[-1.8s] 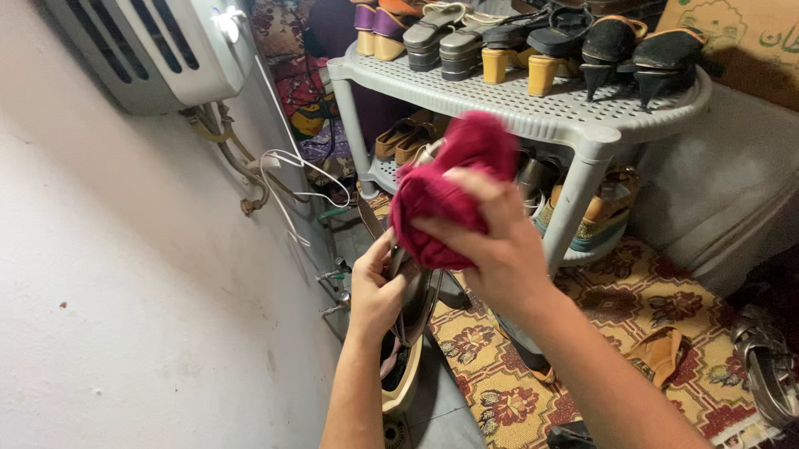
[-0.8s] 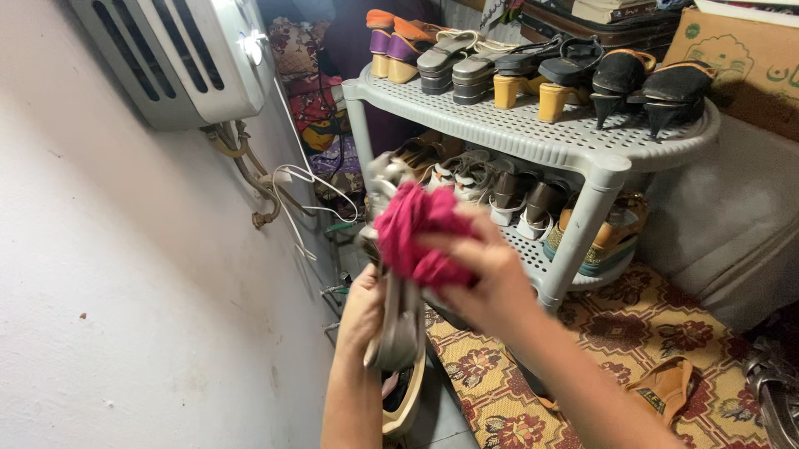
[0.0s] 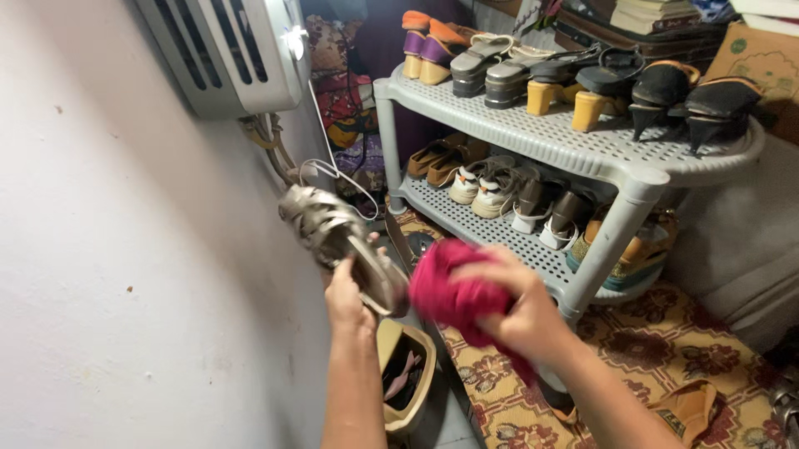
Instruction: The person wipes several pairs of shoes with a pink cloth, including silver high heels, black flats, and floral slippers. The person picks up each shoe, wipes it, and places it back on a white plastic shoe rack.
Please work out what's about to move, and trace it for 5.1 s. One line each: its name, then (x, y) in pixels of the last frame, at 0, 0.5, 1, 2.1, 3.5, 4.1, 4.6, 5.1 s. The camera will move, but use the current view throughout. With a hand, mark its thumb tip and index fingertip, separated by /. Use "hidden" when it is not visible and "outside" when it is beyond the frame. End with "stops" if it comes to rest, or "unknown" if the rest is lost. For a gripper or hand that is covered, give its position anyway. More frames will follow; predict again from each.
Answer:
pink cloth: (459, 294) (462, 295) (432, 296) (432, 279) (431, 213) (488, 133) (503, 121) (505, 123)
silver woven sandal: (343, 247) (364, 221) (363, 222) (384, 226) (445, 190) (385, 153) (490, 42) (511, 69)
left hand: (352, 250)/(364, 236) (356, 234)/(339, 205) (368, 235)/(342, 211) (363, 231)/(376, 215) (426, 202)/(430, 186) (349, 156)/(367, 140) (463, 34)/(479, 29) (490, 44)/(494, 46)
right hand: (469, 313)/(450, 280) (441, 297)/(450, 264) (464, 328)/(437, 303) (458, 284)/(434, 273) (433, 228)/(434, 213) (488, 164)/(491, 134) (504, 143)/(511, 112) (501, 144)/(511, 116)

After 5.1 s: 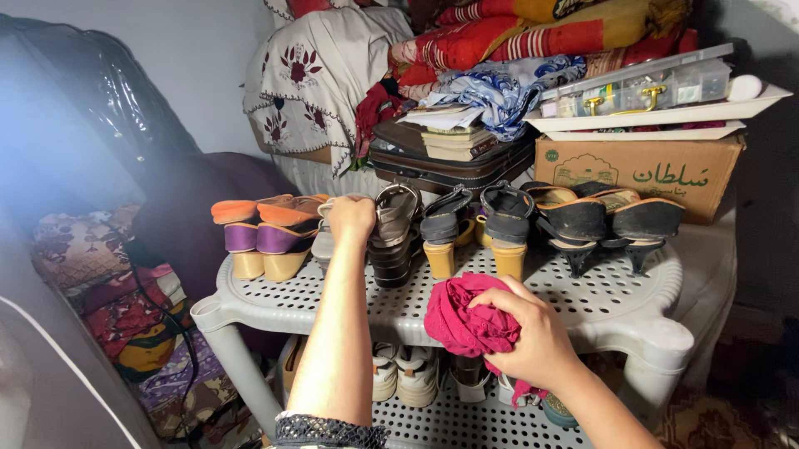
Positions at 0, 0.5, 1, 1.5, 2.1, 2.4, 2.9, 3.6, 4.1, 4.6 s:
pink cloth: (472, 318) (492, 339) (735, 412) outside outside outside outside outside outside outside
silver woven sandal: hidden hidden hidden outside outside outside outside (544, 372) (469, 366) (472, 353)
left hand: (363, 202)/(364, 201) (365, 240)/(366, 228) (654, 382)/(668, 370) outside outside outside/(750, 439) outside/(765, 426) (524, 426)/(501, 374) (473, 417)/(464, 374) (477, 438)/(470, 394)
right hand: (481, 347)/(477, 308) (503, 379)/(497, 334) outside/(749, 403) outside outside outside outside outside outside outside

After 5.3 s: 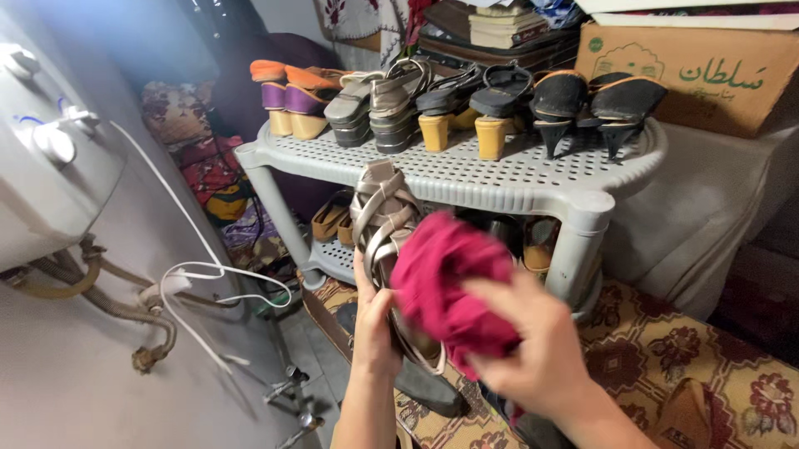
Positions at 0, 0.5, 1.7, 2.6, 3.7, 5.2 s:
pink cloth: (452, 287) (451, 272) (370, 280) (364, 258) (421, 257) (425, 181)
silver woven sandal: (390, 249) (423, 234) (320, 219) (378, 343) (365, 249) (349, 89)
left hand: (396, 289)/(363, 237) (426, 287)/(396, 226) (346, 243)/(303, 217) (389, 306)/(386, 255) (355, 262)/(328, 216) (344, 119)/(341, 93)
right hand: (471, 344)/(465, 288) (449, 310)/(448, 251) (395, 327)/(386, 280) (400, 271)/(387, 268) (385, 272)/(403, 232) (420, 216)/(432, 166)

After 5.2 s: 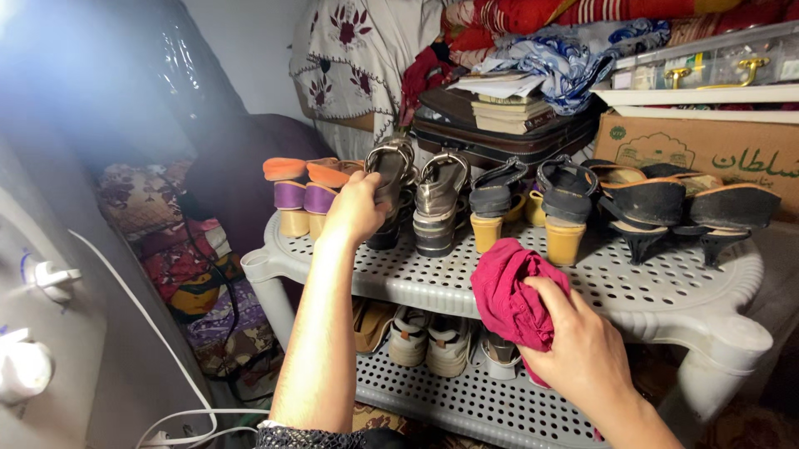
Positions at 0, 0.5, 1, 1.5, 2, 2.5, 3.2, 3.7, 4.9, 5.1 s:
pink cloth: (518, 294) (536, 298) (569, 377) outside outside outside outside outside outside outside
silver woven sandal: (388, 177) (401, 178) (404, 195) stops
left hand: (384, 210)/(379, 182) (389, 210)/(382, 181) (451, 299)/(450, 282) outside outside outside outside outside outside/(569, 429) (501, 410)/(532, 394)
right hand: (518, 338)/(528, 277) (532, 338)/(552, 278) (591, 431)/(591, 364) outside/(630, 447) outside outside outside outside outside/(746, 391) outside

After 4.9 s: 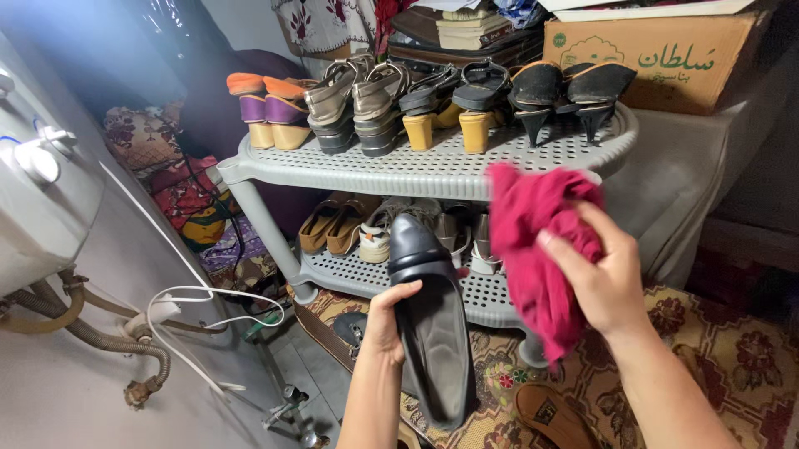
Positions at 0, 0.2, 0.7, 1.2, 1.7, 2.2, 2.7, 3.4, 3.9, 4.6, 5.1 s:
pink cloth: (543, 249) (445, 297) (474, 287) (423, 288) (460, 376) (502, 317) (538, 334) (496, 401) (460, 416) (438, 366) (423, 410)
black flat shoe: (428, 318) (412, 289) (424, 265) (387, 262) (405, 261) (375, 256) (367, 253) (394, 309) (338, 375) (329, 384) (374, 367)
left hand: (415, 283)/(439, 267) (381, 248)/(413, 243) (385, 245)/(432, 240) (354, 253)/(395, 235) (369, 269)/(402, 229) (329, 266)/(365, 216) (338, 269)/(355, 209) (375, 329)/(355, 278) (331, 377)/(287, 366) (262, 391)/(283, 379) (337, 349)/(384, 336)
right hand: (541, 243)/(540, 214) (458, 320)/(450, 280) (436, 310)/(435, 280) (425, 323)/(422, 285) (445, 354)/(433, 323) (486, 306)/(478, 265) (505, 331)/(494, 312) (504, 390)/(485, 361) (464, 398)/(446, 366) (457, 384)/(433, 349) outside/(409, 378)

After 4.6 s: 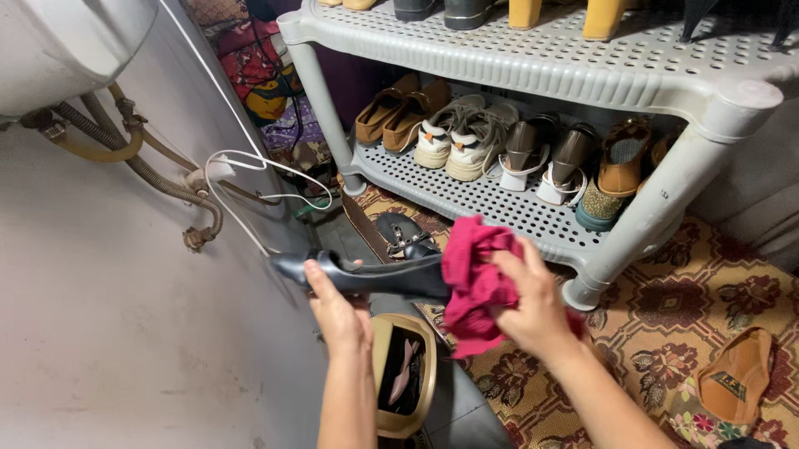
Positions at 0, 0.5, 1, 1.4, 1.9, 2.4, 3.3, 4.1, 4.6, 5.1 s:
pink cloth: (481, 284) (460, 321) (528, 251) (520, 254) (534, 244) (479, 207) (476, 212) (491, 219) (499, 254) (504, 217)
black flat shoe: (368, 277) (415, 270) (429, 272) (441, 299) (458, 252) (391, 141) (453, 141) (468, 122) stops
black flat shoe: (422, 252) (422, 252) (422, 252) (422, 252) (422, 252) (422, 252) (422, 252) (422, 252) (433, 242) (470, 212)
left hand: (305, 269)/(324, 263) (381, 245)/(430, 244) (403, 289)/(426, 260) (418, 317)/(433, 284) (409, 290)/(415, 263) (368, 181)/(359, 176) (462, 138)/(451, 138) (431, 229)/(400, 210) (423, 269)/(411, 260) (442, 251)/(437, 235)
right hand: (497, 306)/(480, 266) (441, 357)/(452, 288) (523, 249)/(534, 224) (509, 236)/(523, 219) (537, 223)/(544, 216) (468, 209)/(483, 184) (466, 209)/(482, 187) (480, 223)/(501, 195) (490, 248)/(505, 212) (488, 226)/(513, 176)

